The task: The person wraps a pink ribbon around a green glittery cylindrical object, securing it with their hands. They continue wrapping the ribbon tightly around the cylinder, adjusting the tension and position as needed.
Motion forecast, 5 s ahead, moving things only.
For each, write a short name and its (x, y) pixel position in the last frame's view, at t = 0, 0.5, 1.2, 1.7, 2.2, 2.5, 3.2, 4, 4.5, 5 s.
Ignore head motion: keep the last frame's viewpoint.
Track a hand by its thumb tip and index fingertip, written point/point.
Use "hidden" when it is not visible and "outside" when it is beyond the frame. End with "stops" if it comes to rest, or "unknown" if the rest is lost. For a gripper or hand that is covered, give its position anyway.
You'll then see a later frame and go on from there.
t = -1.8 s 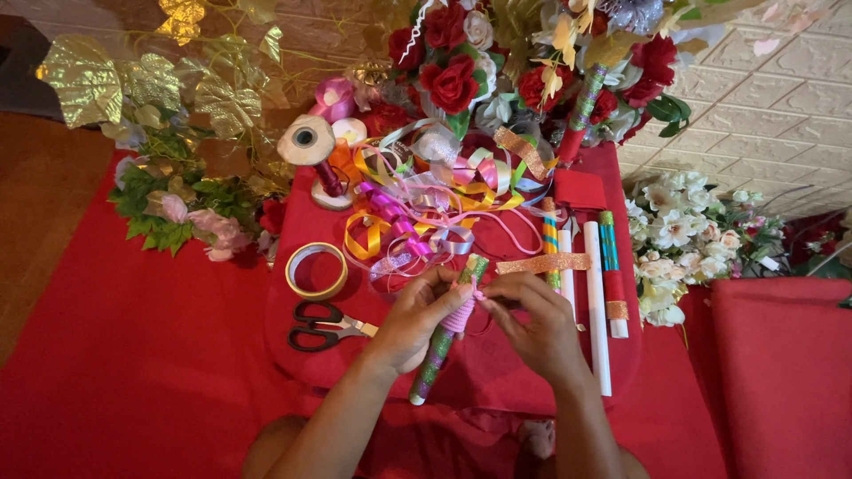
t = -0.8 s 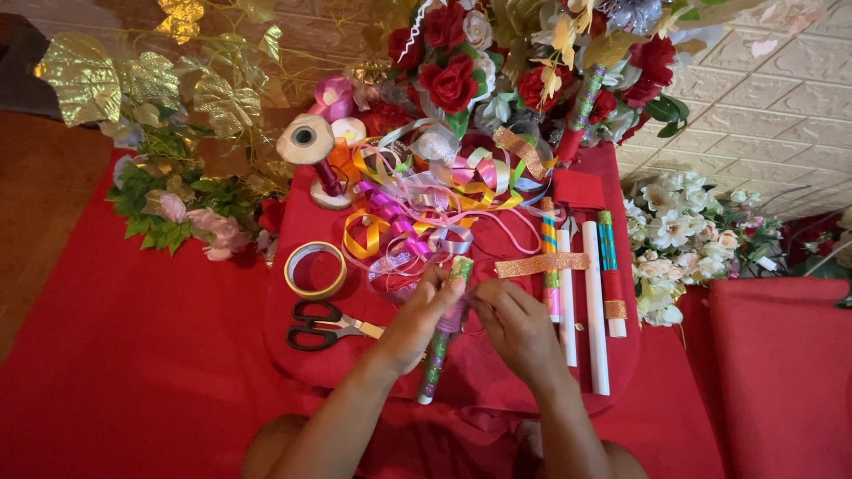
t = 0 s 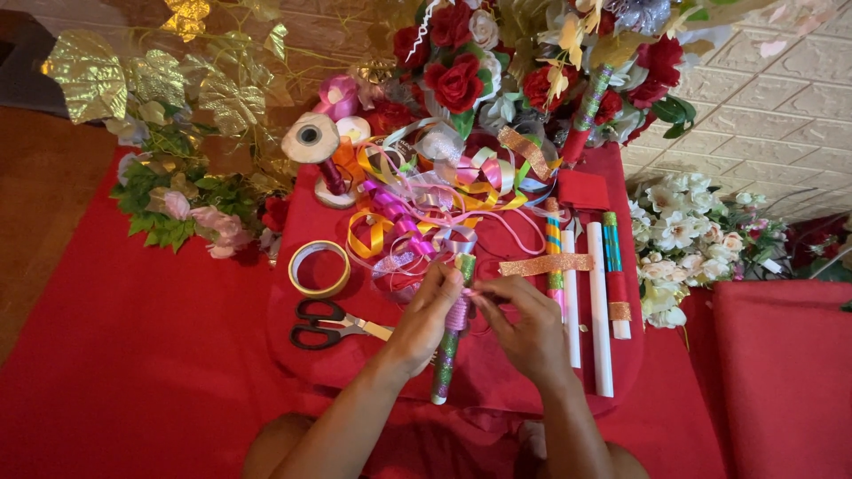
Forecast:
left hand: (454, 276)/(460, 287) (448, 267)/(442, 274) (452, 268)/(454, 279) (441, 271)/(447, 280) (429, 266)/(436, 275) (435, 264)/(440, 274) (449, 264)/(445, 267) (441, 264)/(439, 277) (439, 261)/(434, 277) (437, 260)/(430, 273)
right hand: (475, 300)/(474, 291) (468, 298)/(468, 290) (465, 297)/(463, 288) (476, 292)/(475, 282) (482, 292)/(485, 291) (484, 293)/(485, 273) (478, 287)/(481, 284) stops

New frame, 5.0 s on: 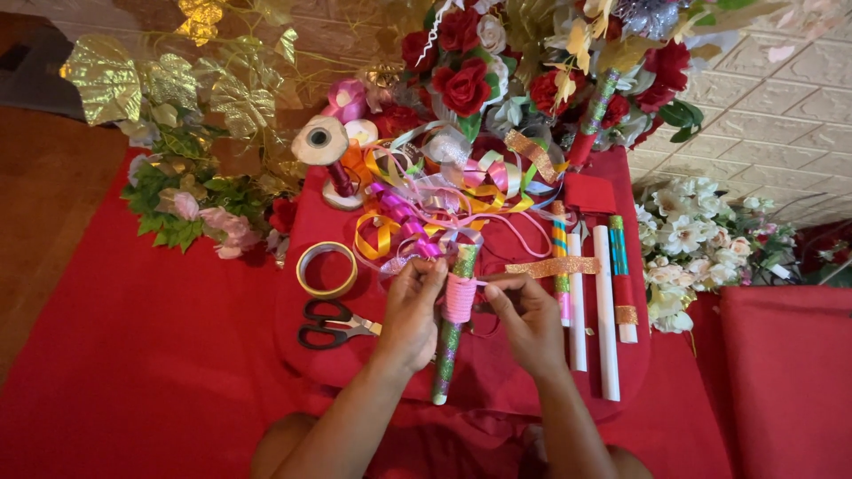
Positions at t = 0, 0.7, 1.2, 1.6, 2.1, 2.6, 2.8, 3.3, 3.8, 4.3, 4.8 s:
green glittery tube wrapped with pink cord: (453, 323) (445, 275) (479, 303) (489, 278) (518, 265) (479, 276) (474, 285) (462, 281) (452, 287) (364, 245) (330, 242)
left hand: (443, 261)/(435, 274) (385, 244)/(407, 239) (442, 289)/(453, 281) (460, 316)/(466, 294) (480, 308)/(476, 268) (476, 300)/(464, 258) (480, 308)/(462, 270) (469, 292)/(462, 263) (451, 274)/(457, 254) (345, 221)/(348, 206) (300, 213)/(305, 204)
right hand: (486, 291)/(484, 290) (451, 323)/(444, 304) (515, 288)/(507, 285) (528, 285)/(529, 258) (480, 292)/(479, 278) (459, 329)/(470, 303) (450, 330)/(467, 306) (458, 322)/(459, 298) (450, 336)/(453, 306) (522, 278)/(526, 260) (456, 289)/(456, 279)

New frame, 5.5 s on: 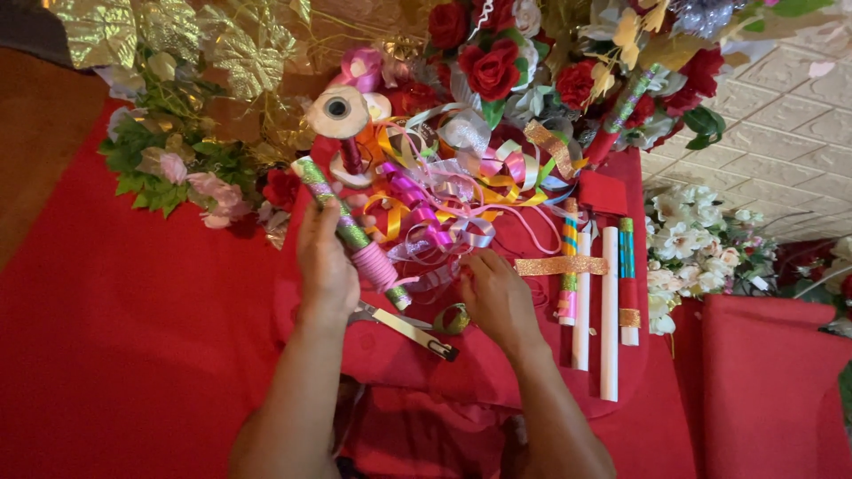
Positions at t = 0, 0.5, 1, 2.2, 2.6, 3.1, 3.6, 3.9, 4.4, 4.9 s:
green glittery tube wrapped with pink cord: (351, 234) (357, 236) (361, 238) (357, 238) (354, 237) (354, 238) (346, 235) (325, 228) (303, 225) (318, 227)
curled magenta ribbon: (417, 205) (417, 205) (417, 205) (461, 194) (462, 193) (450, 202) (426, 208) (435, 209) stops
left hand: (333, 202)/(337, 190) (342, 204)/(347, 192) (349, 205)/(353, 197) (342, 205)/(341, 192) (340, 205)/(339, 193) (339, 205)/(337, 193) (330, 202)/(326, 190) (303, 196)/(302, 186) (278, 197)/(276, 184) (295, 198)/(294, 187)
right hand: (463, 279)/(458, 268) (474, 260)/(479, 225) (479, 258)/(480, 231) (475, 246)/(479, 227) (471, 248)/(499, 210) (456, 253)/(471, 214) (459, 251)/(446, 238) (470, 242)/(464, 224) (505, 243)/(497, 225) (484, 259)/(481, 236)

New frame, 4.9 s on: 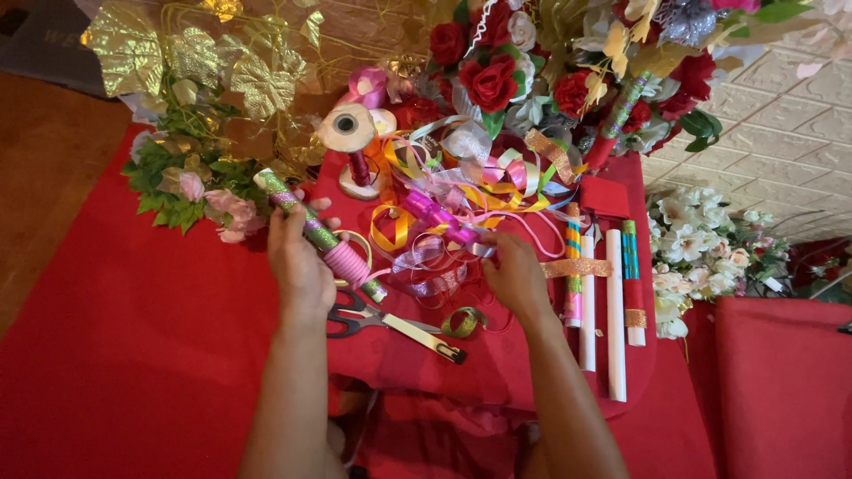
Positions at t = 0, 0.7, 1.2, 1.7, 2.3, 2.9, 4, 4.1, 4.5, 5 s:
green glittery tube wrapped with pink cord: (321, 236) (321, 237) (324, 236) (326, 236) (332, 238) (338, 238) (338, 238) (337, 236) (330, 235) (326, 236)
curled magenta ribbon: (438, 217) (421, 216) (407, 222) stops
sheer pink ribbon: (433, 277) (433, 277) (433, 277) (433, 277) (433, 277) (433, 277) (433, 277) (433, 277) (433, 277) (424, 254)
lavender satin ribbon: (478, 243) (432, 248) (405, 279) stops
left hand: (299, 209)/(299, 199) (301, 209)/(300, 198) (301, 210)/(301, 198) (306, 209)/(306, 198) (315, 211)/(313, 200) (318, 210)/(317, 198) (319, 209)/(317, 199) (320, 210)/(317, 200) (312, 207)/(310, 198) (305, 207)/(304, 197)
right hand: (483, 263)/(480, 241) (454, 263)/(442, 258) (417, 301)/(413, 294) (454, 247)/(455, 235) (437, 226)/(449, 202) (396, 267)/(402, 230) (483, 294)/(475, 276) (481, 288)/(472, 271) (464, 278)/(457, 260) (421, 296)/(414, 276)

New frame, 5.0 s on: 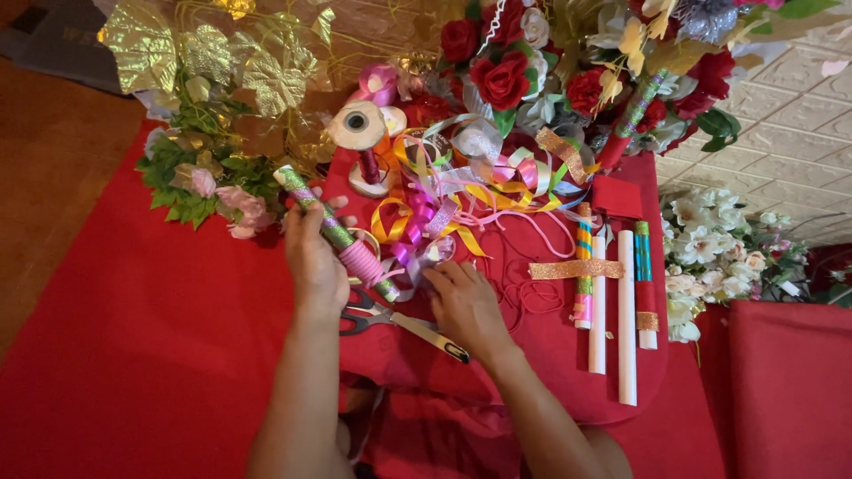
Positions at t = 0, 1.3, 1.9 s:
green glittery tube wrapped with pink cord: (337, 234) (273, 230) (405, 281)
sheer pink ribbon: (439, 257) (546, 229) (490, 281)
left hand: (317, 205)/(316, 195) (240, 218)/(239, 203) (436, 275)/(441, 238)
right hand: (432, 296)/(425, 275) (602, 250)/(613, 253) (524, 287)/(515, 281)

